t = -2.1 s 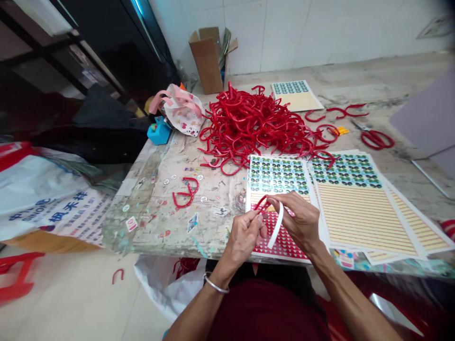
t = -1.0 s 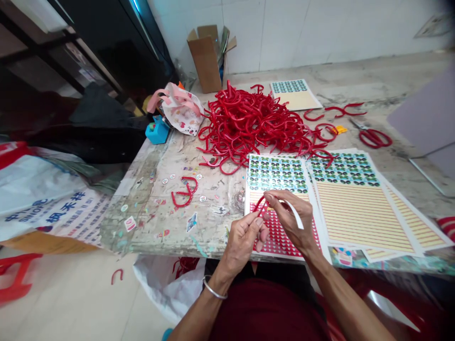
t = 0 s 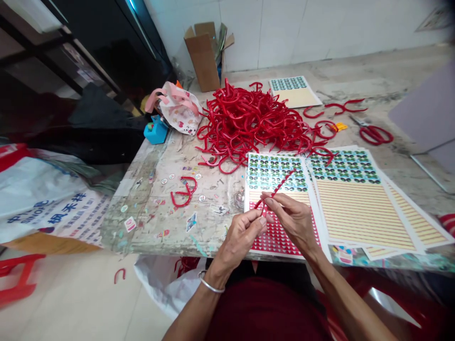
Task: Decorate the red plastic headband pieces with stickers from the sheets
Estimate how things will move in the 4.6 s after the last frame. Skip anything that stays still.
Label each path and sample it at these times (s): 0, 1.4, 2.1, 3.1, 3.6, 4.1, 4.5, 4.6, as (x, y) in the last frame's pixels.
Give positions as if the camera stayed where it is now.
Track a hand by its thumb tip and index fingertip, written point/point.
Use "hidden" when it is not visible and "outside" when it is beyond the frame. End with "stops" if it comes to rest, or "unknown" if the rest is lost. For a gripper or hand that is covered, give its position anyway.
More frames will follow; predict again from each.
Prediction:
red dotted sticker strip: (280, 186) (270, 194) (269, 198) (266, 209) (267, 209) (265, 208) hidden hidden
left hand: (268, 217)/(275, 225) (264, 223)/(270, 227) (262, 226)/(267, 235) (262, 230)/(269, 230) (261, 225)/(269, 219) (259, 224)/(267, 223) (258, 226)/(266, 228) (256, 226)/(265, 229)
right hand: (269, 203)/(262, 197) (263, 206)/(257, 201) (261, 218)/(258, 196) (259, 223)/(259, 197) (262, 219)/(263, 199) (260, 218)/(261, 210) (266, 205)/(265, 223) (264, 202)/(262, 221)

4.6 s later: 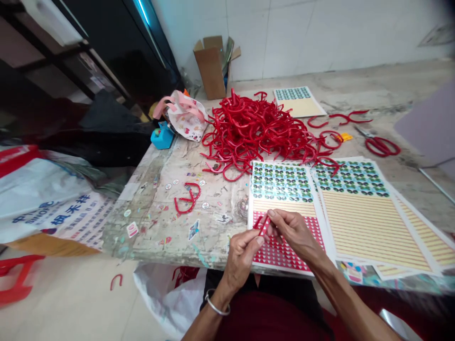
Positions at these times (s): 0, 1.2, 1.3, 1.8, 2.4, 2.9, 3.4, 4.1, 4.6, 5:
red plastic headband piece: (262, 222) (185, 221) stops
red plastic headband piece: (232, 179) (256, 181) (259, 178) (248, 189) (253, 187) (251, 186) (251, 186) (259, 187) (267, 187) (261, 161)
red dotted sticker strip: hidden hidden hidden hidden hidden hidden (257, 216) (279, 208) (318, 199) (273, 192)
small yellow craft knife: hidden hidden hidden (271, 216) (259, 209) (254, 210) hidden hidden hidden (298, 182)
left hand: (261, 237)/(270, 241) (257, 209)/(260, 208) (259, 209)/(263, 209) (248, 211)/(251, 212) (251, 210)/(255, 209) (251, 209)/(255, 210) (251, 210)/(255, 209) (259, 208)/(262, 210) (271, 210)/(273, 213) (259, 194)/(265, 196)
right hand: (269, 212)/(266, 232) (266, 189)/(263, 191) (268, 189)/(265, 191) (275, 218)/(272, 217) (263, 209)/(261, 210) (259, 211)/(258, 212) (261, 210)/(261, 210) (272, 196)/(274, 197) (314, 159)/(311, 166) (282, 186)/(285, 187)

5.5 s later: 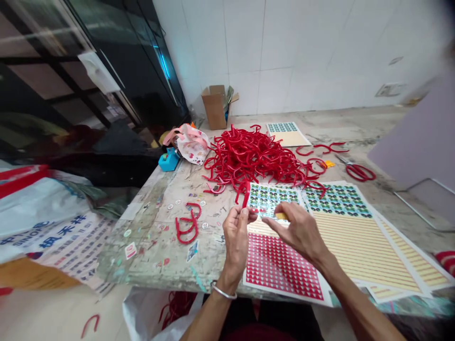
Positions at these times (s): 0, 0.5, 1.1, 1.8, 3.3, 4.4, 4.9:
red plastic headband piece: (245, 188) (255, 187) (257, 205) (259, 210) (259, 215) (260, 216) (260, 220)
red dotted sticker strip: (259, 218) (262, 216) (272, 206) (269, 209) (274, 204) (270, 213) (288, 211)
small yellow craft knife: (281, 216) (277, 227) (273, 239) stops
left hand: (247, 210)/(252, 211) (256, 215)/(260, 215) (259, 226)/(264, 227) (262, 228)/(266, 230) (263, 231)/(267, 235) (263, 229)/(267, 236) (263, 231)/(268, 238)
right hand: (266, 221)/(276, 219) (273, 215)/(269, 215) (267, 215)/(265, 217) (265, 218)/(261, 217) stops

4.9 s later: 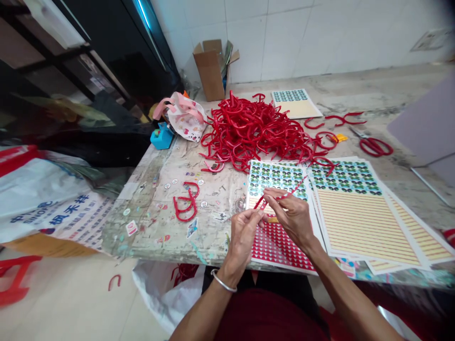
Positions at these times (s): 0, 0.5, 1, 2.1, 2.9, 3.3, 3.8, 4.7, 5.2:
red plastic headband piece: (261, 200) (260, 202) (262, 206) (263, 202) (268, 209) (267, 211) (271, 218) (265, 214) (269, 215)
red dotted sticker strip: (293, 190) (291, 193) (289, 193) (284, 230) (288, 214) (305, 196) (281, 242) (285, 197) (278, 199)
left hand: (263, 211)/(269, 219) (263, 215)/(270, 222) (264, 221)/(270, 229) (262, 221)/(265, 229) (264, 224)/(270, 231) (265, 226)/(273, 231) (273, 222)/(276, 234) (267, 228)/(268, 239) (269, 226)/(273, 238)
right hand: (269, 200)/(262, 200) (269, 201)/(264, 203) (272, 204)/(265, 201) (275, 214)/(268, 211) (277, 206)/(270, 205) (277, 207)/(271, 207) (277, 218)/(269, 213) (273, 211)/(267, 208) (269, 218)/(264, 209)

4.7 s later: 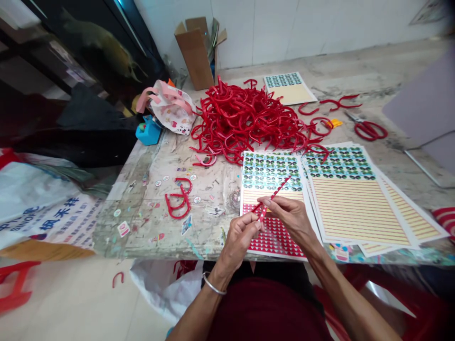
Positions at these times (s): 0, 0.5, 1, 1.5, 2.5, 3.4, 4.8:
red plastic headband piece: (259, 207) (261, 208) (262, 212) (263, 211) (264, 207) (262, 206) (198, 206)
red dotted sticker strip: (279, 189) (271, 191) (272, 203) (265, 207) (275, 196) (268, 206) hidden
left hand: (261, 222)/(262, 232) (262, 220)/(266, 231) (266, 223)/(267, 234) (265, 223)/(269, 228) (262, 224)/(270, 227) (264, 233)/(272, 242) (214, 198)/(219, 192)
right hand: (267, 203)/(260, 200) (262, 211)/(257, 202) (266, 209)/(260, 216) (272, 210)/(264, 205) (267, 207)/(262, 195) (265, 218)/(263, 198) (244, 143)/(241, 151)

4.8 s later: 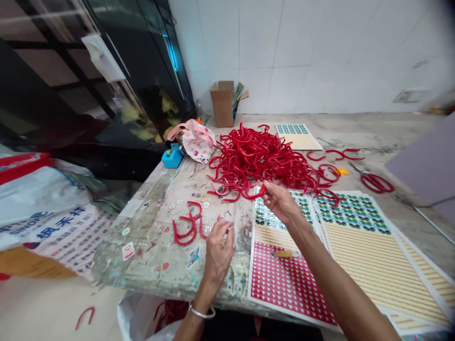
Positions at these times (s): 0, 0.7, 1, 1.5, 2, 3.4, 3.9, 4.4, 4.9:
red plastic headband piece: (253, 196) (273, 253) (284, 262) (293, 260) (258, 216) (256, 216) (257, 215) (262, 218) (266, 218)
red dotted sticker strip: hidden hidden hidden hidden hidden hidden (261, 246) (312, 227) (347, 190)
small yellow craft knife: (284, 253) (284, 253) (284, 253) (284, 253) (279, 251) (264, 241) (268, 241) (304, 217) (366, 176)
left hand: (231, 230)/(236, 225) (252, 234)/(259, 225) (253, 245)/(265, 243) (264, 257)/(271, 264) (252, 241)/(254, 242) (256, 239)/(257, 240) (255, 240)/(257, 240) (258, 243)/(262, 241) (260, 243)/(264, 242)
right hand: (265, 182)/(260, 188) (280, 228)/(276, 237) (281, 226)/(281, 239) (279, 226)/(274, 237) (283, 253)/(282, 255) (266, 240)/(266, 242) (264, 243)/(266, 243) (309, 208)/(309, 211) (365, 180)/(358, 187)

